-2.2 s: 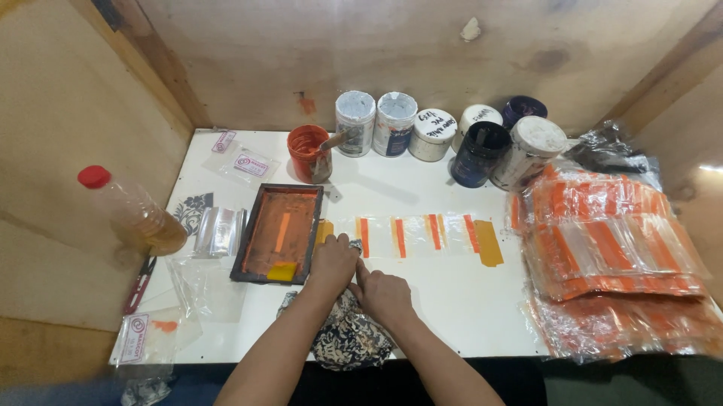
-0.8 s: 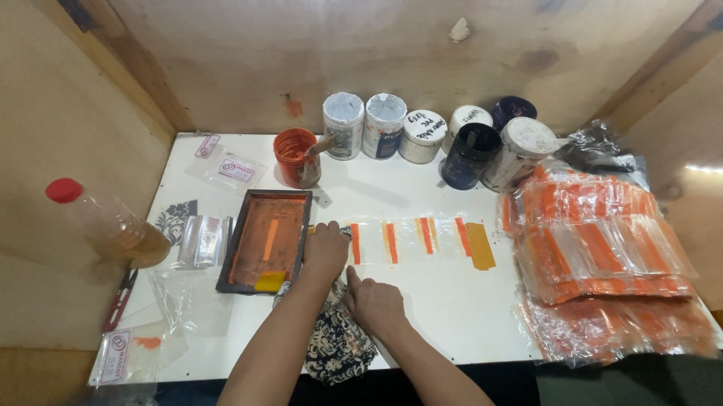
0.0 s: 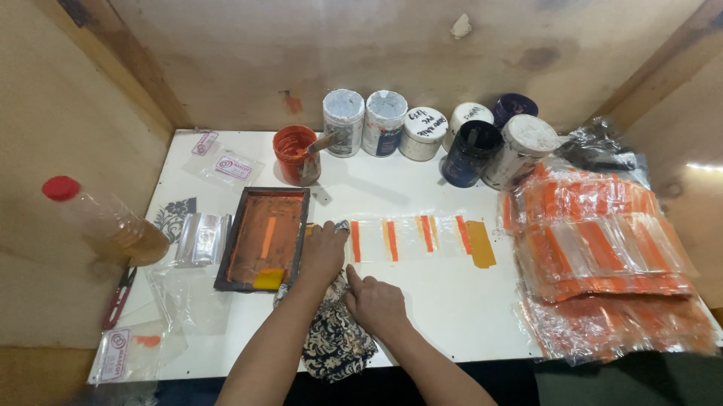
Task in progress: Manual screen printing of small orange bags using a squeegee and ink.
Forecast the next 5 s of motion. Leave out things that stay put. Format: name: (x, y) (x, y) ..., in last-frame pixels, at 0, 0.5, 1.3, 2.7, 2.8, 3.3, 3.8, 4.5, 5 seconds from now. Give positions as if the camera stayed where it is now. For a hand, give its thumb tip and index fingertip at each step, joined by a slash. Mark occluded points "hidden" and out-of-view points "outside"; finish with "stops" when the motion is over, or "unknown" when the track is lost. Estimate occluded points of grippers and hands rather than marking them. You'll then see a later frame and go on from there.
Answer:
black and cream patterned rag: (336, 333) (334, 337) (336, 337) (382, 311) (389, 314) (399, 315) (386, 327) (447, 334) (438, 336)
left hand: (334, 245)/(344, 234) (342, 262)/(342, 268) (341, 273)/(340, 281) (416, 327)/(429, 294) (426, 327)/(435, 299) (422, 274)/(416, 251) (404, 253)/(406, 263) (431, 306)/(418, 268) (430, 306)/(419, 274)
right hand: (346, 292)/(349, 267) (354, 291)/(354, 284) (343, 235)/(352, 234) (437, 259)/(439, 251) (461, 260)/(455, 253) (441, 262)/(427, 252) (429, 283)/(422, 283) (432, 258)/(426, 249) (411, 254)/(416, 261)

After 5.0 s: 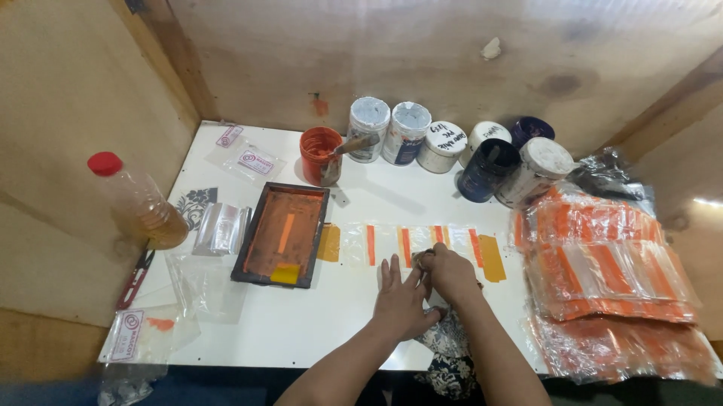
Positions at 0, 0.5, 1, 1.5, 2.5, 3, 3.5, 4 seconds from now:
black and cream patterned rag: (447, 343) (451, 342) (451, 331) (450, 328) (450, 333) (450, 330) (446, 334) (442, 330)
right hand: (426, 260)/(430, 267) (429, 276)/(424, 260) (431, 237)/(419, 230) (431, 260)/(425, 250) (427, 270)/(430, 271) (434, 255)/(429, 255) (413, 277)/(417, 284) (417, 277)/(412, 265)

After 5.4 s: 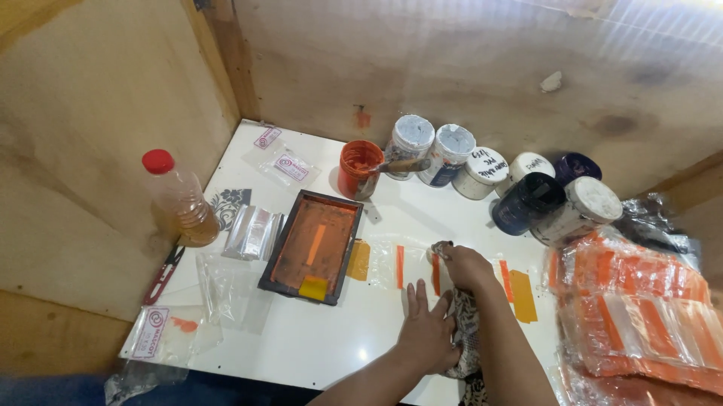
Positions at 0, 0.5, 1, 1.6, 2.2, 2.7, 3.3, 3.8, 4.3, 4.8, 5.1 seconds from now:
black and cream patterned rag: (465, 338) (461, 340) (474, 350) (487, 368) (483, 381) (480, 382) (480, 381) (479, 375) (481, 373) (488, 378) (483, 385)
left hand: (464, 348)/(456, 315) (461, 346)/(452, 308) (450, 342)/(448, 314) (474, 345)/(461, 299) (474, 354)/(463, 309) (475, 361)/(467, 317) (476, 363)/(471, 314) (479, 362)/(470, 316) (481, 362)/(470, 315) (480, 362)/(471, 315) (478, 360)/(465, 308)
right hand: (448, 255)/(443, 248) (438, 259)/(435, 262) (473, 271)/(467, 271) (510, 318)/(499, 306) (495, 329)/(479, 312) (481, 329)/(468, 318) (476, 314)/(473, 306) (479, 294)/(479, 287) (487, 308)/(477, 294) (478, 306)/(471, 312) (466, 326)/(464, 330)

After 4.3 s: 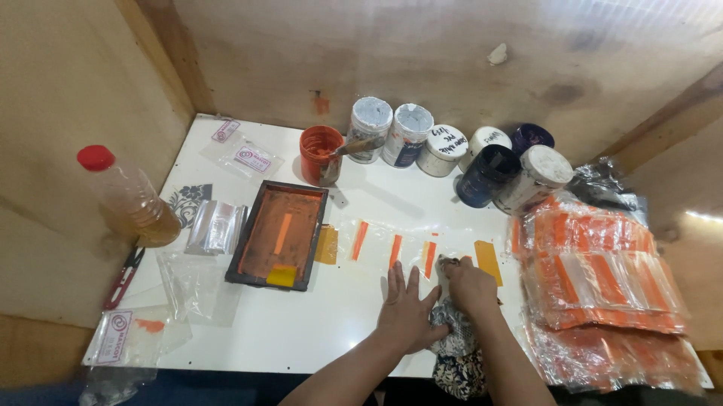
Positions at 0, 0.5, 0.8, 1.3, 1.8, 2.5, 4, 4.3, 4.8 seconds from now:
black and cream patterned rag: (455, 342) (460, 345) (455, 352) (454, 338) (456, 338) (463, 332) (474, 357) (489, 347) (482, 352)
left hand: (451, 330)/(439, 287) (451, 330)/(441, 288) (449, 328)/(434, 281) (448, 328)/(439, 290) (449, 328)/(441, 287) (450, 324)/(440, 282) (463, 336)/(464, 298) (470, 343)/(467, 305) (471, 337)/(458, 289)
right hand: (458, 280)/(448, 269) (447, 278)/(441, 284) (437, 298)/(435, 303) (443, 262)/(431, 255) (437, 263)/(431, 261) (466, 257)/(469, 257) (467, 301)/(463, 303) (497, 279)/(498, 292) (487, 292)/(481, 296)

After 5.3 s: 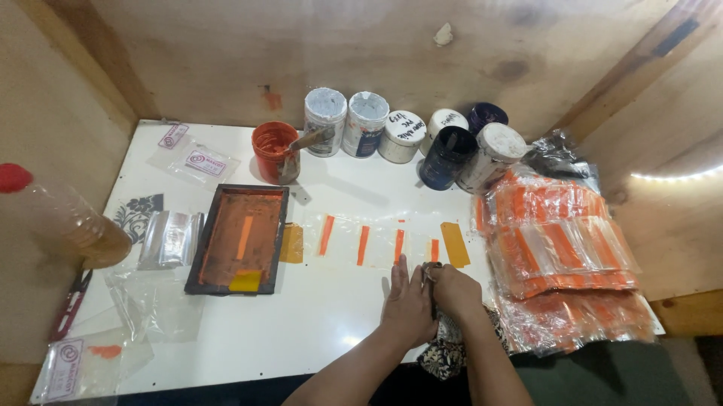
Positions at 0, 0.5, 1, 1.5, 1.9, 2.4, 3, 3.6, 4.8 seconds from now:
black and cream patterned rag: (446, 338) (451, 322) (449, 326) (452, 325) (451, 320) (450, 333) (446, 331) (446, 319) (370, 323)
left hand: (438, 318)/(431, 270) (439, 318)/(432, 277) (435, 312)/(433, 274) (443, 318)/(432, 277) (438, 317)/(431, 277) (442, 317)/(432, 275) (422, 318)/(417, 280) (432, 325)/(425, 284) (311, 225)/(317, 212)
right hand: (436, 278)/(429, 284) (443, 245)/(434, 237) (437, 261)/(433, 265) (450, 271)/(433, 265) (447, 242)/(436, 234) (444, 273)/(439, 285) (430, 268)/(424, 274) (430, 240)/(431, 256) (418, 244)/(415, 237)

